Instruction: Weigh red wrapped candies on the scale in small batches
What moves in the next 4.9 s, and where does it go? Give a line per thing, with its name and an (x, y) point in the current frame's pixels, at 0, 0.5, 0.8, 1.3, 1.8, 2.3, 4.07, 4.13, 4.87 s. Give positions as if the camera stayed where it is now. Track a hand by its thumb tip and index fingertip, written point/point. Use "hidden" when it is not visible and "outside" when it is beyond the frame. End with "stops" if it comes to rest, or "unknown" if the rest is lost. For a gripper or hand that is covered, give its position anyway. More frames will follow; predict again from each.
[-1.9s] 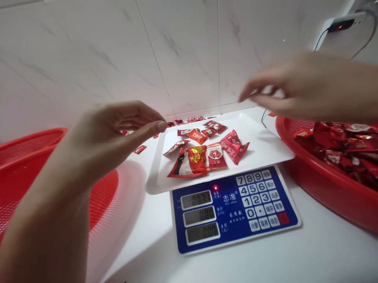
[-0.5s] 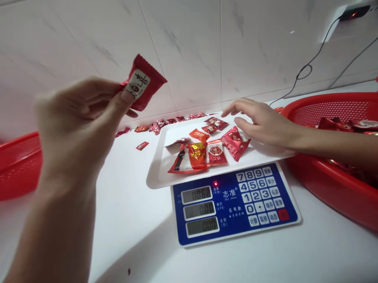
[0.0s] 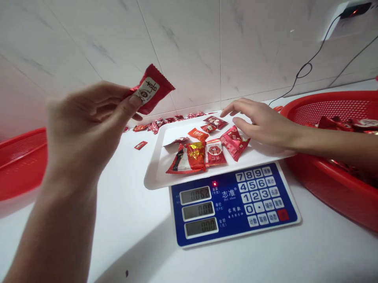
red candy with white label: (151, 90) (156, 93) (158, 95) (161, 97) (165, 102) (168, 107) hidden (79, 176) (79, 176)
left hand: (144, 103)/(145, 93) (149, 107)/(151, 95) (151, 107)/(153, 96) (151, 109)/(155, 101) (157, 113)/(158, 109) (161, 114)/(160, 113) (183, 163)/(180, 126) (191, 164)/(186, 129) (208, 166)/(192, 128)
right hand: (235, 119)/(221, 120) (234, 120)/(220, 121) (233, 121)/(220, 122) (232, 122)/(220, 124) (232, 122)/(220, 124) (232, 123)/(219, 124) (223, 121)/(214, 114) (220, 126)/(211, 117) (223, 155)/(205, 116)

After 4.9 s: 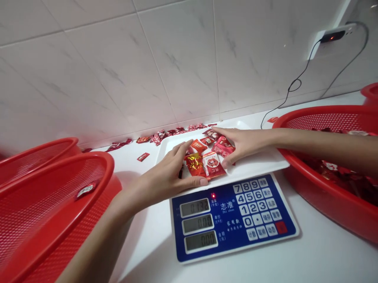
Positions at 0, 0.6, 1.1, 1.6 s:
batch of assorted red candies: (207, 157) (213, 157) (215, 153) (210, 148)
left hand: (207, 179)/(192, 141) (224, 178)/(214, 138) (224, 164)/(210, 157) (218, 158)/(206, 158)
right hand: (222, 167)/(204, 130) (222, 168)/(204, 140) (226, 161)/(213, 140) (222, 148)/(227, 146)

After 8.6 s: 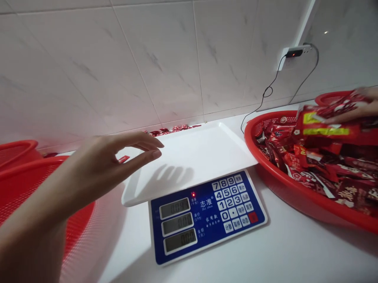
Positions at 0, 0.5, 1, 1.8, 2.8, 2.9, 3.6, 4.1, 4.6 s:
large red packet with yellow labels: hidden (219, 108) (162, 124) (136, 119) (135, 120) (135, 120) (133, 118) (127, 113) (148, 127)
handful of dark red patterned candies: (274, 113) (248, 98) (203, 118) (222, 123) stops
plain red square packet: hidden (245, 143) (189, 150) (192, 151) stops
left hand: (161, 152)/(159, 154) (186, 141)/(183, 130) (171, 131)/(170, 128) (142, 132)/(140, 125) (143, 132)/(140, 126) (143, 132)/(140, 126) (142, 130)/(139, 125) (136, 128)/(135, 119) (156, 137)/(153, 127)

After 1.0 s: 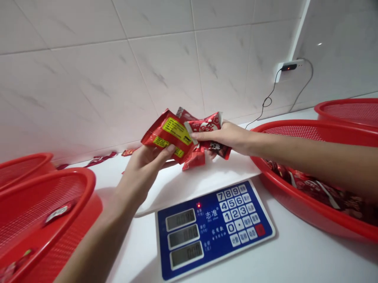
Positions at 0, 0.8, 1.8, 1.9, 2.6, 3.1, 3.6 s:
large red packet with yellow labels: (169, 137) (147, 133) (146, 134) (146, 134) (144, 132) (140, 128) (158, 140)
handful of dark red patterned candies: (207, 130) (225, 134) stops
left hand: (178, 143)/(177, 140) (153, 145)/(150, 138) (153, 144)/(150, 139) (153, 145)/(150, 139) (152, 143)/(149, 138) (147, 142)/(146, 133) (164, 149)/(161, 140)
right hand: (189, 137)/(198, 141) (210, 137)/(214, 138) (209, 138)/(215, 140) (208, 139)/(214, 140) stops

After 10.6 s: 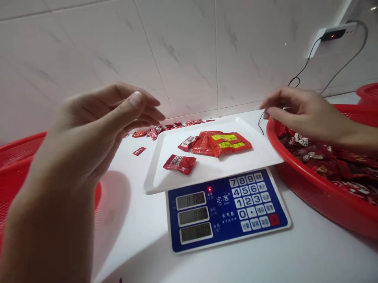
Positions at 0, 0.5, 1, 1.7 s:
right hand: (261, 115)/(259, 115) (260, 133)/(258, 134) stops

